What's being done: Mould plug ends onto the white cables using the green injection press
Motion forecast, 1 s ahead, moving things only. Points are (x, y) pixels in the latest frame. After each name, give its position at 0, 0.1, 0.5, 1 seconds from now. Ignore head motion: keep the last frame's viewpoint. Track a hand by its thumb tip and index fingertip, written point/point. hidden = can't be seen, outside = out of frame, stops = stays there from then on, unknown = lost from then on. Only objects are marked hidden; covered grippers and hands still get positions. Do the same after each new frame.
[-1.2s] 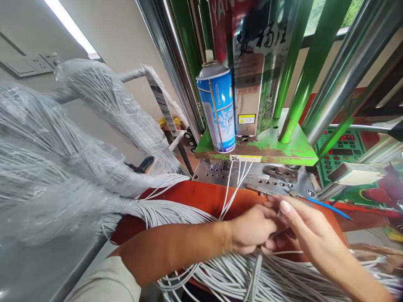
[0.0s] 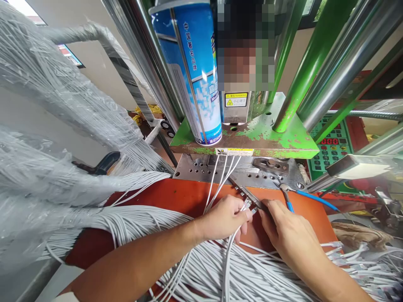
small bunch of white cables: (232, 237) (232, 238) (228, 244) (223, 230)
left hand: (252, 215)/(249, 224) (253, 215)/(249, 223) (252, 212)/(250, 222) (246, 201)/(243, 201)

